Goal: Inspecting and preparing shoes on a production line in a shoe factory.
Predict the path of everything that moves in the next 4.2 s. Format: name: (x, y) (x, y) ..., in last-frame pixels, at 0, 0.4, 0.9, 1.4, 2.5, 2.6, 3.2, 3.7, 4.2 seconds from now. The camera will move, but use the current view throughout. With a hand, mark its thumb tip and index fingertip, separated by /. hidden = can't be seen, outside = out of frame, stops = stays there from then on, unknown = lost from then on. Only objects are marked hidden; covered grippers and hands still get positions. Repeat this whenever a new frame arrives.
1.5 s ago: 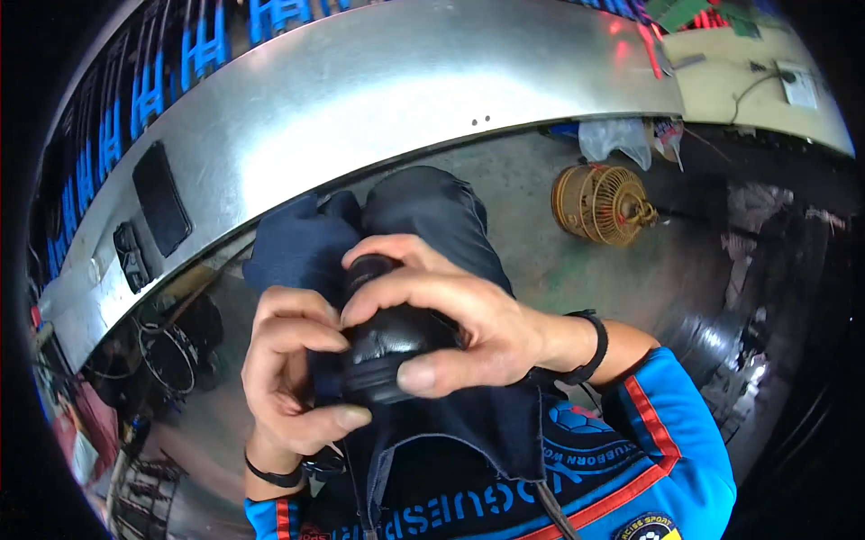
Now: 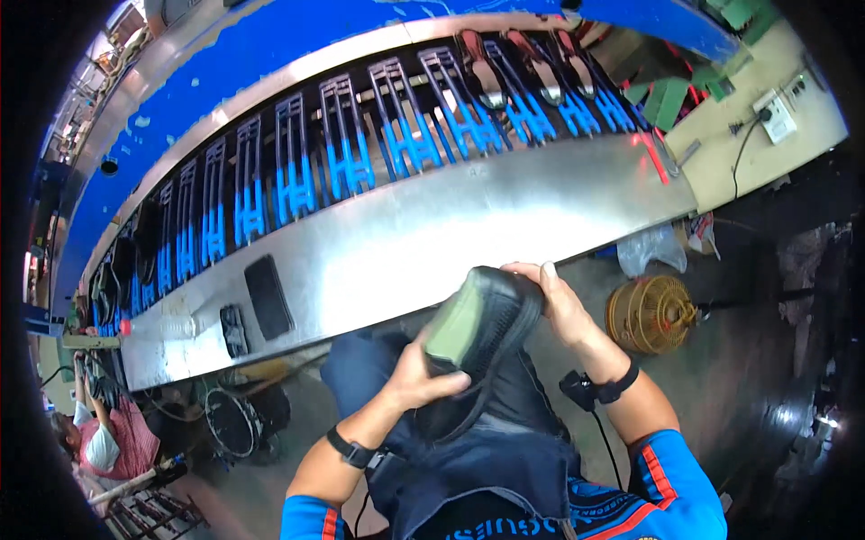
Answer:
black leather shoe with sole on green last: (476, 344) (288, 197) (253, 182) stops
black perforated shoe upper on green last: (482, 70) (485, 111) (488, 171) (527, 231) (551, 424) (551, 421) outside outside outside
black rubber shoe sole: hidden outside outside (199, 192) (349, 402) (352, 404) (398, 416) (406, 435) (415, 450)
left hand: (464, 384)/(450, 321) (279, 175)/(266, 175) (226, 27)/outside (276, 435)/(265, 445) (287, 414)/(357, 381) (287, 418)/(358, 386) (352, 500)/(426, 462) (382, 539)/(442, 489) outside/(450, 496)
right hand: (546, 266)/(505, 266) (474, 109)/(496, 92) (519, 236)/(531, 195) (519, 243)/(537, 211) (546, 379)/(498, 381) (546, 373)/(498, 376) (518, 490)/(458, 471) (515, 498)/(463, 474) (512, 501)/(468, 479)

